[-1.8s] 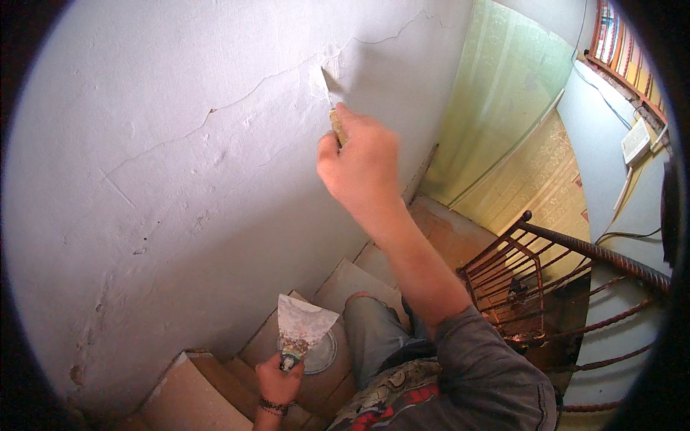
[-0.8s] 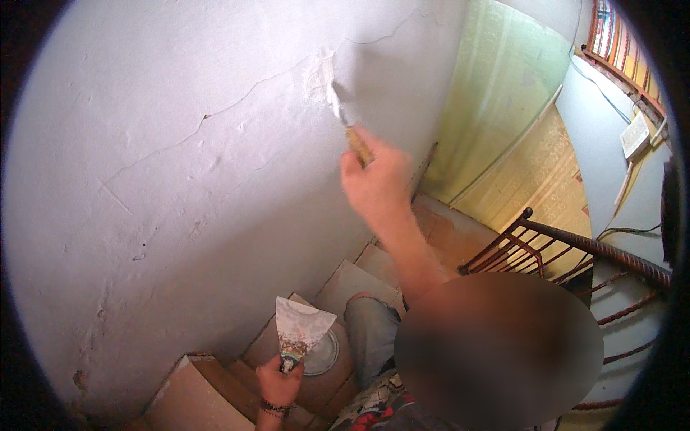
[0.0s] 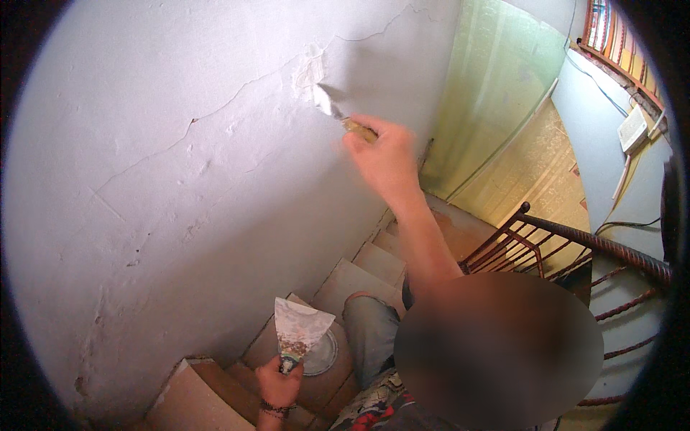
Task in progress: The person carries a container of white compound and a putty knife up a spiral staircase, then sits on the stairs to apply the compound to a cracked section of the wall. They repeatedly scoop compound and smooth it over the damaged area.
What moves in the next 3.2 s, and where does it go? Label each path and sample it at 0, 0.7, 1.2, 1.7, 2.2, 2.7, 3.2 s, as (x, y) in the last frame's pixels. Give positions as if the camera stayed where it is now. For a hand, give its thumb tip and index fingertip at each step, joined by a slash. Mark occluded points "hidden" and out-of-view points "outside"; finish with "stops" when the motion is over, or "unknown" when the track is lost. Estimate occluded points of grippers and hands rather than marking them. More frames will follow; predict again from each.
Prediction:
narrow putty knife with wooden handle: (342, 119) (363, 86) (335, 87) (400, 188) (380, 239) (400, 235) (374, 171)
wide putty knife with dark handle: (293, 346) (293, 346) (293, 346) (276, 354) (280, 356) (335, 284) (345, 264)
left hand: (301, 362)/(293, 359) (301, 361)/(293, 360) (300, 362)/(291, 361) (284, 371)/(276, 366) (294, 367)/(285, 363) (350, 296)/(344, 301) (360, 282)/(350, 286)
right hand: (350, 135)/(354, 119) (369, 104)/(374, 88) (337, 112)/(344, 86) (427, 195)/(411, 192) (398, 240)/(385, 244) (419, 238)/(405, 238) (405, 189)/(375, 179)

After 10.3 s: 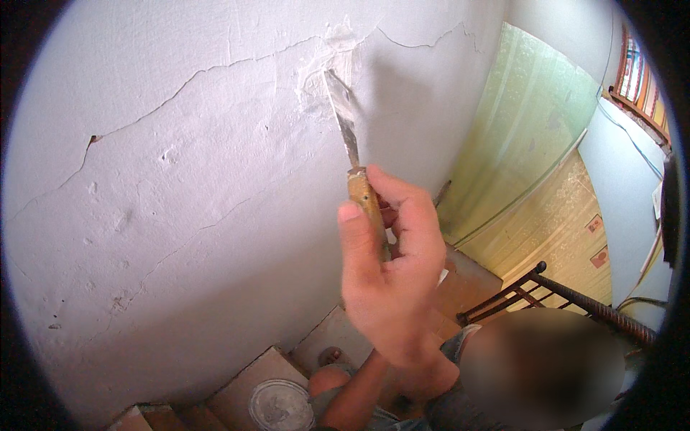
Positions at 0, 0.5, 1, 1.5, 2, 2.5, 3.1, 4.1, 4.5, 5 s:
narrow putty knife with wooden handle: (355, 165) (323, 182) (334, 170) (341, 181) (345, 193) (335, 196) (408, 201) (390, 72) (386, 69) (411, 64)
wide putty knife with dark handle: hidden (418, 292) (419, 291) (423, 290) (436, 281) (425, 289) (409, 305) (415, 295) stops
right hand: (349, 209)/(372, 177) (308, 230)/(337, 194) (317, 214)/(348, 182) (325, 231)/(351, 199) (335, 237)/(355, 207) (342, 242)/(354, 206) (444, 218)/(410, 204) (414, 82)/(405, 63) (409, 79)/(398, 59) (436, 75)/(422, 55)

